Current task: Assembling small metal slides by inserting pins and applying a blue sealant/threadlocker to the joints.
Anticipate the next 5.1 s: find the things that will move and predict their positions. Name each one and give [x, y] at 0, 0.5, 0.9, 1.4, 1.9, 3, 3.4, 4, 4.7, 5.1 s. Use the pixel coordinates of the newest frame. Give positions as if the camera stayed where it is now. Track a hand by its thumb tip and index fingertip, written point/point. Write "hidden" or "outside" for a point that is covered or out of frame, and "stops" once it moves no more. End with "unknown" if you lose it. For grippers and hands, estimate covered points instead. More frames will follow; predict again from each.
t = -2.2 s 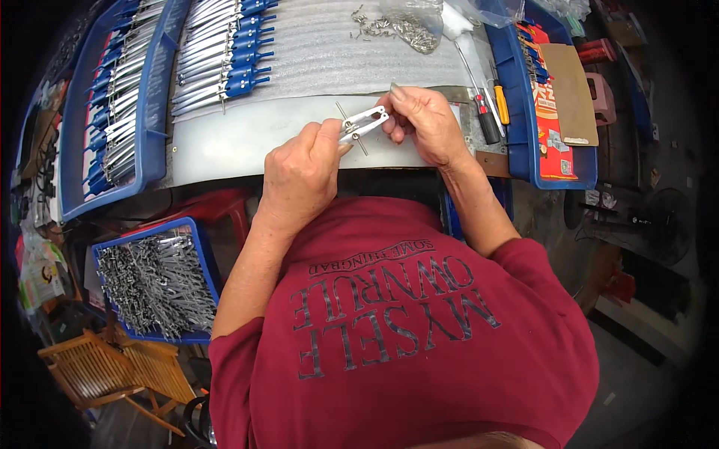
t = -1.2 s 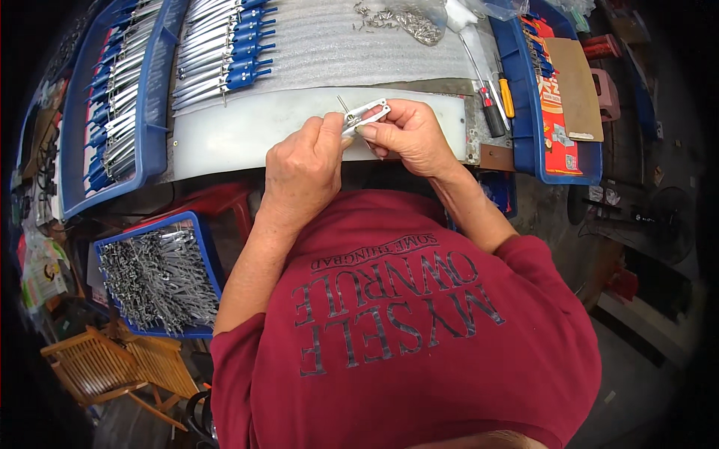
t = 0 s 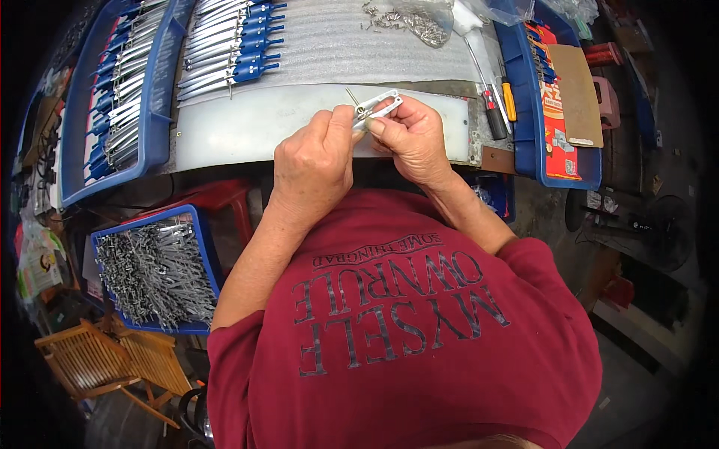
silver metal compass legs with cross screw: [363, 116] [365, 115] [363, 115] [367, 115] [363, 120] [359, 119] [367, 121] [328, 113] [329, 119] [334, 118]
left hand: [356, 132]/[348, 116] [355, 132]/[352, 119] [355, 132]/[349, 116] [359, 132]/[353, 116] [357, 135]/[349, 119] [352, 136]/[346, 118] [355, 136]/[352, 122] [310, 125]/[347, 123] [307, 130]/[347, 131] [310, 129]/[350, 133]
right hand: [366, 123]/[367, 115] [368, 124]/[369, 116] [368, 124]/[364, 115] [367, 125]/[366, 116] [380, 110]/[373, 116] [364, 126]/[360, 121] [367, 129]/[366, 119] [376, 102]/[363, 121] [365, 106]/[354, 103] [352, 116]/[340, 110]

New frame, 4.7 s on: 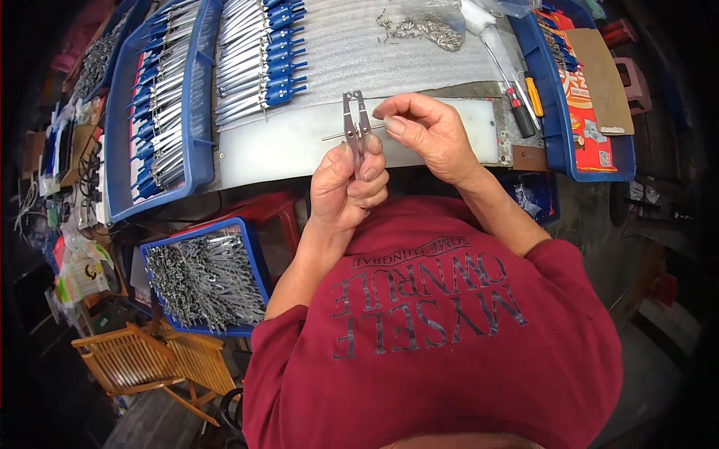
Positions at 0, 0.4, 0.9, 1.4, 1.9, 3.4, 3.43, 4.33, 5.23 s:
silver metal compass legs with cross screw: [356, 135] [360, 134] [368, 134] [376, 133] [377, 135] [386, 145] [387, 145] [393, 149] [383, 137]
left hand: [337, 147]/[374, 145] [340, 145]/[377, 146] [349, 148]/[384, 148] [373, 152]/[382, 133] [373, 149]/[366, 128] [380, 159]/[372, 140] [381, 160]/[372, 141] [386, 162]/[379, 140] [375, 154]/[370, 132]
right hand: [387, 119]/[378, 117] [376, 130]/[366, 125] [394, 119]/[390, 112] [388, 135]/[384, 139] [383, 142]/[386, 145] [404, 142]/[390, 115] [405, 142]/[391, 115] [409, 150]/[400, 124] [387, 146]/[385, 145]

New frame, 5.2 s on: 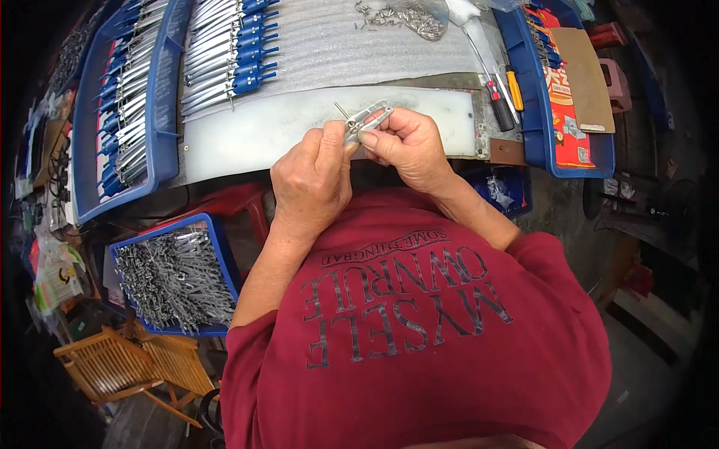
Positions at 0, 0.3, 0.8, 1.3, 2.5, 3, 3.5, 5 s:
silver metal compass legs with cross screw: [356, 127] [361, 129] [361, 129] [367, 146] [364, 140] [364, 145] [368, 141] [370, 153]
left hand: [347, 145]/[342, 122] [352, 145]/[346, 125] [353, 145]/[347, 127] [356, 158]/[354, 138] [355, 153]/[352, 131] [356, 156]/[352, 134] [357, 150]/[353, 133] [366, 161]/[355, 152]
right hand: [360, 136]/[357, 136] [364, 137]/[361, 134] [374, 138]/[367, 123] [381, 152]/[375, 126] [379, 147]/[372, 123] [379, 152]/[371, 128] [382, 151]/[377, 126] [372, 145]/[376, 144]

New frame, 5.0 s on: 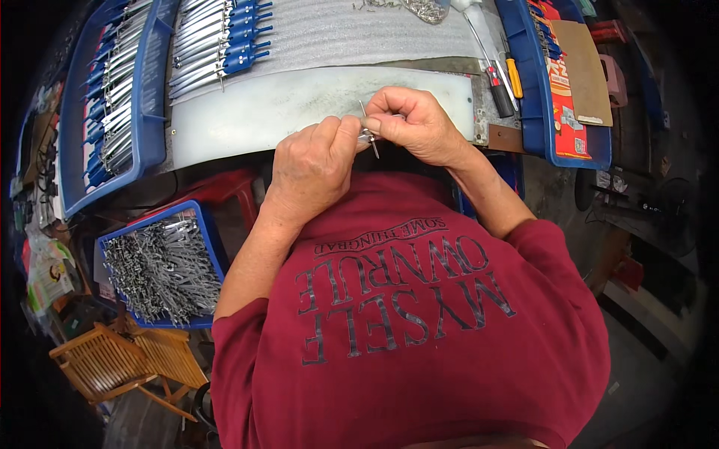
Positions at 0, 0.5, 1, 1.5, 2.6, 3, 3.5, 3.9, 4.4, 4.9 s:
silver metal compass legs with cross screw: [366, 136] [355, 122] [351, 115] [328, 85] [327, 90] [327, 90] [335, 83] [337, 83] [344, 101] [343, 107]
blue plastic compass cap: hidden hidden hidden hidden hidden hidden outside [406, 54] [396, 72] [394, 74]
left hand: [362, 144]/[351, 134] [349, 136]/[343, 118] [343, 127]/[337, 112] [322, 99]/[316, 85] [317, 104]/[314, 92] [323, 100]/[313, 94] [329, 95]/[319, 85] [333, 98]/[325, 84] [339, 116]/[330, 99] [339, 121]/[331, 106]
right hand: [368, 127]/[372, 127] [380, 132]/[372, 99] [384, 114]/[381, 92] [446, 24]/[448, 17] outside outside outside [420, 23]/[408, 37] [414, 50]/[400, 55] [416, 61]/[410, 68]

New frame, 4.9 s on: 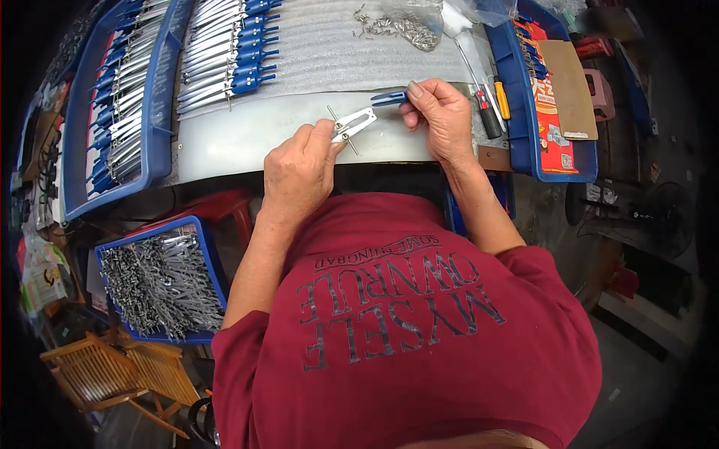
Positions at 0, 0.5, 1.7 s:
blue plastic compass cap: [390, 99] [388, 110] [380, 123]
right hand: [411, 87]/[405, 93] [408, 89]/[404, 105] [398, 101]/[397, 118]

